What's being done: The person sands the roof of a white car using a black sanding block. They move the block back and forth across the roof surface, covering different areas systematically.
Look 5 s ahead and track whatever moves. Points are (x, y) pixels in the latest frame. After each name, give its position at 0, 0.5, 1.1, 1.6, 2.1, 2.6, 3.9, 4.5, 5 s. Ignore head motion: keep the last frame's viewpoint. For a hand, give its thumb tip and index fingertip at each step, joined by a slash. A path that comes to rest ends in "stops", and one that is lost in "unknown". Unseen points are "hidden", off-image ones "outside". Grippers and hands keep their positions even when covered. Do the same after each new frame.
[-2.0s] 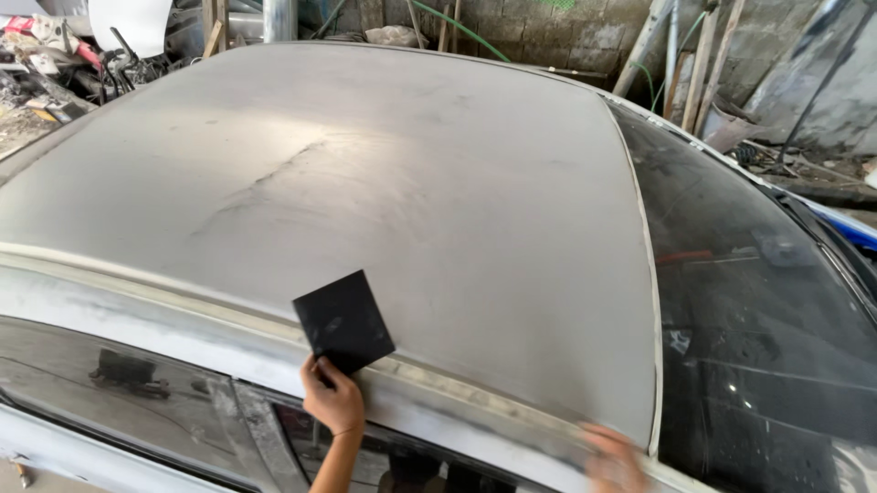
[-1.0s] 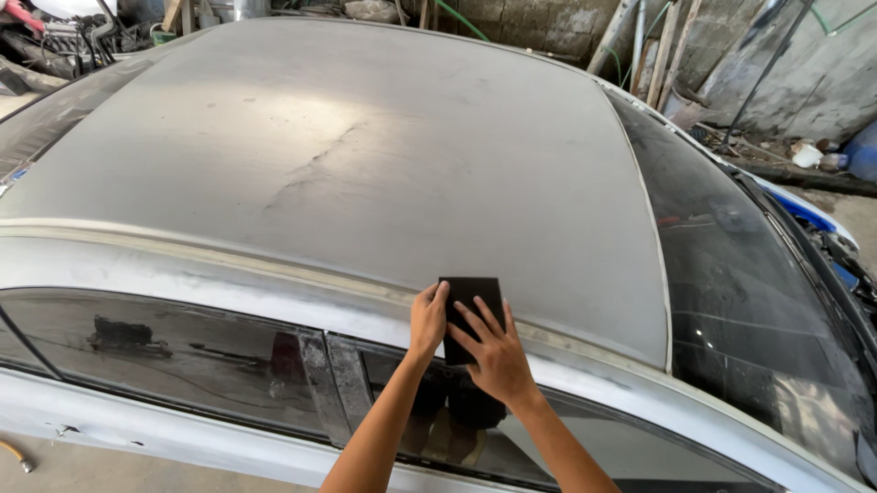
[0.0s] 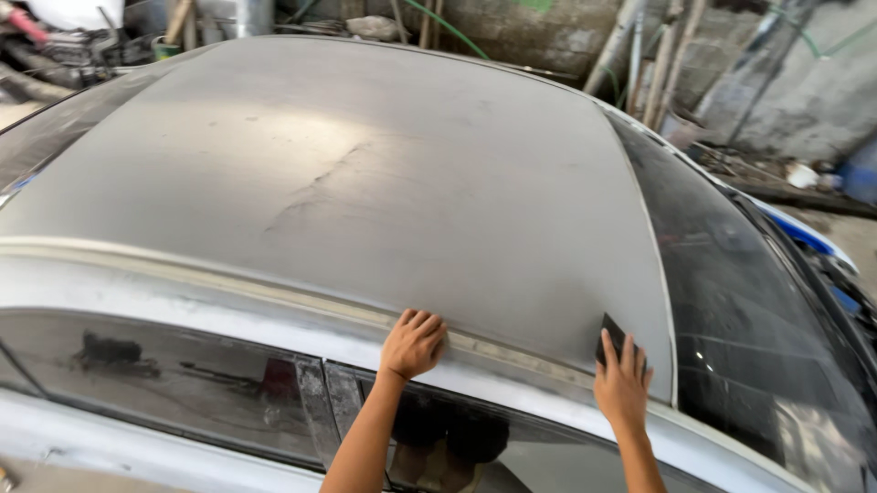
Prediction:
black sanding block: (614, 345) (625, 359) (624, 353) (615, 347) (624, 338) (604, 347) (634, 377) (608, 359) (645, 356)
left hand: (440, 338)/(442, 327) (432, 340)/(433, 330) (425, 341)/(429, 332) (425, 342)/(430, 332) (426, 338)/(435, 323) (590, 349)/(580, 344) (425, 343)/(434, 321) (420, 351)/(427, 332) (418, 351)/(426, 333)
right hand: (590, 365)/(599, 328) (596, 392)/(609, 352) (606, 372)/(621, 342) (587, 373)/(602, 333) (618, 365)/(616, 339) (645, 355)/(696, 328) (625, 408)/(620, 373) (598, 388)/(590, 354) (602, 369)/(597, 338)

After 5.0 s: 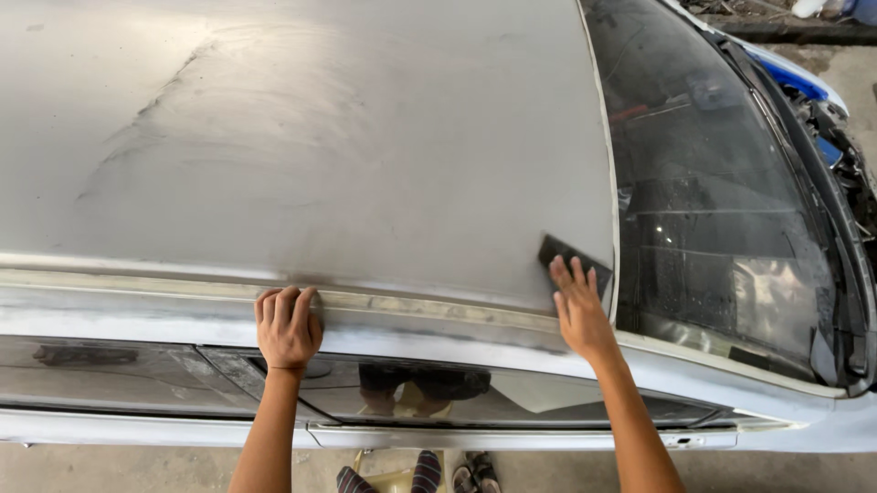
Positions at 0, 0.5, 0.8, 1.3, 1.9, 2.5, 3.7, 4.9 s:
black sanding block: (573, 270) (560, 264) (550, 274) (565, 260) (453, 260) (555, 280) (476, 290) (386, 245)
right hand: (527, 289)/(519, 256) (523, 289)/(522, 257) (508, 297)/(504, 264) (506, 277)/(509, 245) (464, 287)/(464, 254) (517, 304)/(509, 272) (491, 310)/(477, 280) (404, 271)/(392, 239)

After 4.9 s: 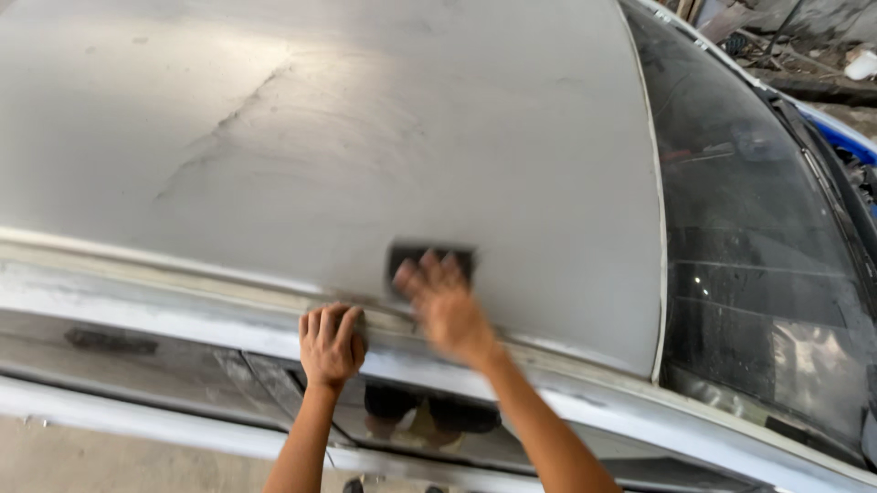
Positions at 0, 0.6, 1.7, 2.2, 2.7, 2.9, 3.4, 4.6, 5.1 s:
black sanding block: (432, 270) (506, 275) (399, 258) (361, 250) (344, 249) (433, 192) (391, 170) (434, 266) (560, 311)
left hand: (353, 329)/(358, 306) (360, 327)/(363, 306) (366, 330)/(368, 313) (367, 332)/(369, 321) (367, 331)/(364, 315) (355, 327)/(352, 306) (339, 326)/(334, 314) (333, 317)/(330, 309) (329, 315)/(332, 304)
right hand: (446, 297)/(438, 265) (478, 298)/(471, 268) (402, 288)/(390, 256) (379, 269)/(369, 245) (355, 275)/(336, 253) (400, 220)/(391, 196) (351, 205)/(341, 180) (430, 307)/(409, 281) (523, 333)/(517, 304)

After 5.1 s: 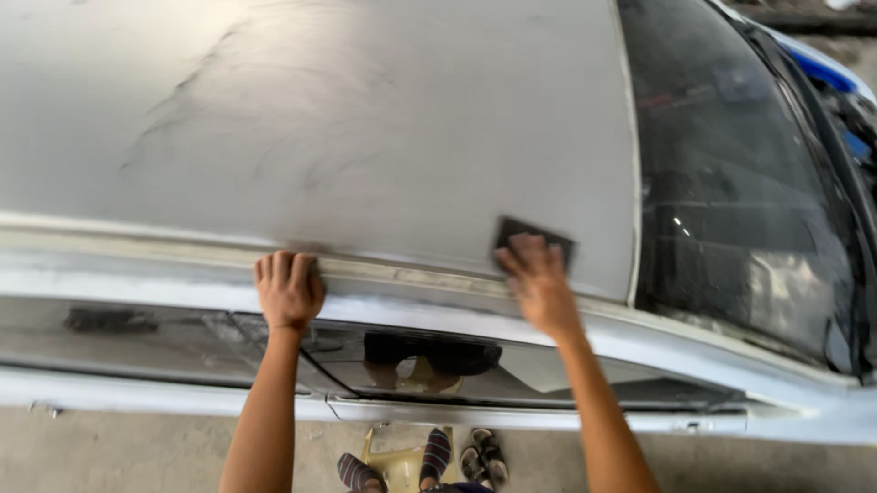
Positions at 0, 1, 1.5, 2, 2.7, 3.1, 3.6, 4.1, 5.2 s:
black sanding block: (534, 249) (565, 245) (499, 237) (477, 226) (515, 226) (421, 232) (393, 214) (412, 202) (407, 132)
left hand: (308, 270)/(310, 260) (293, 279)/(299, 267) (293, 278)/(301, 264) (301, 277)/(308, 261) (310, 277)/(316, 260) (317, 276)/(319, 258) (322, 275)/(321, 256) (326, 279)/(324, 258) (330, 281)/(326, 261)
right hand: (501, 274)/(492, 246) (533, 271)/(527, 244) (482, 269)/(474, 242) (456, 261)/(449, 231) (480, 252)/(471, 224) (409, 263)/(393, 237) (384, 240)/(365, 219) (402, 232)/(390, 207) (369, 169)/(356, 144)

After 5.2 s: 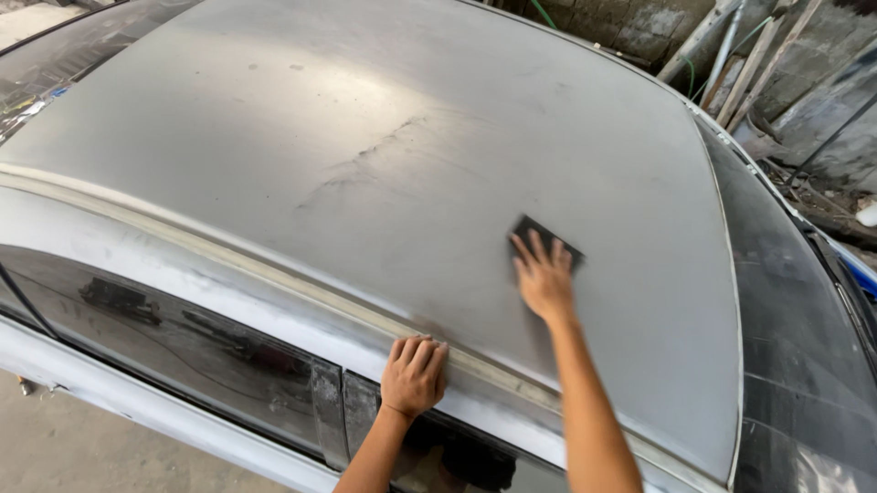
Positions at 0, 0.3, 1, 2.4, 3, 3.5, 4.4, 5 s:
black sanding block: (545, 248) (443, 271) (523, 267) (621, 350) (613, 374) (708, 407) (710, 319) (660, 291)
left hand: (440, 365)/(443, 345) (442, 369)/(444, 349) (432, 360)/(435, 338) (413, 340)/(423, 341) (469, 354)/(477, 349) (579, 447)/(594, 438) stops
right hand: (498, 268)/(492, 242) (434, 303)/(419, 282) (500, 295)/(496, 268) (610, 376)/(606, 347) (601, 398)/(594, 367) (659, 421)/(657, 390) (663, 333)/(661, 308) (632, 312)/(633, 286)

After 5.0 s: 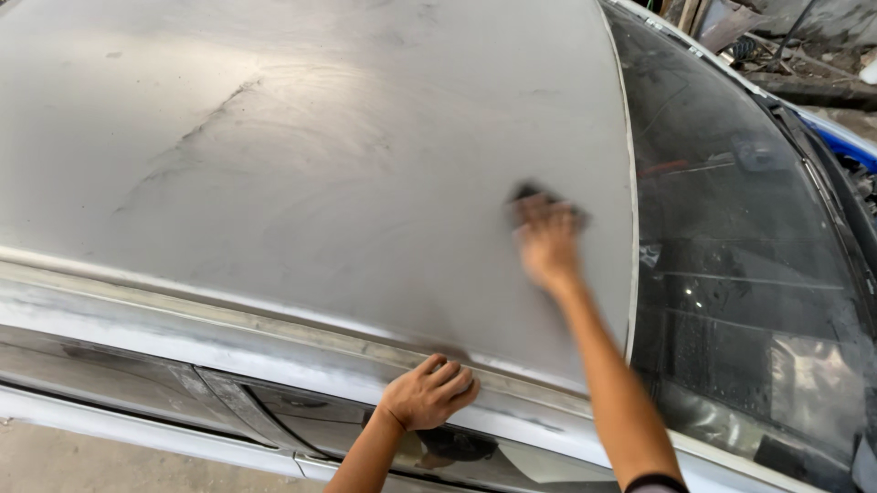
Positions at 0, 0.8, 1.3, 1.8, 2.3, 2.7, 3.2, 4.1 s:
black sanding block: (548, 211) (607, 179) (576, 169) (528, 190) (441, 218) (405, 285) (406, 338) (404, 339)
left hand: (462, 394)/(474, 380) (463, 395)/(473, 380) (460, 398)/(479, 359) (459, 388)/(469, 363) (465, 382)/(478, 363) (441, 341)/(457, 317) (417, 356)/(425, 314) (428, 377)/(440, 328)
right hand: (523, 239)/(521, 212) (561, 187)/(569, 163) (529, 183)/(530, 160) (486, 223)/(479, 198) (429, 247)/(418, 221) (424, 306)/(412, 277) (476, 302)/(492, 275) (506, 318)/(519, 286)

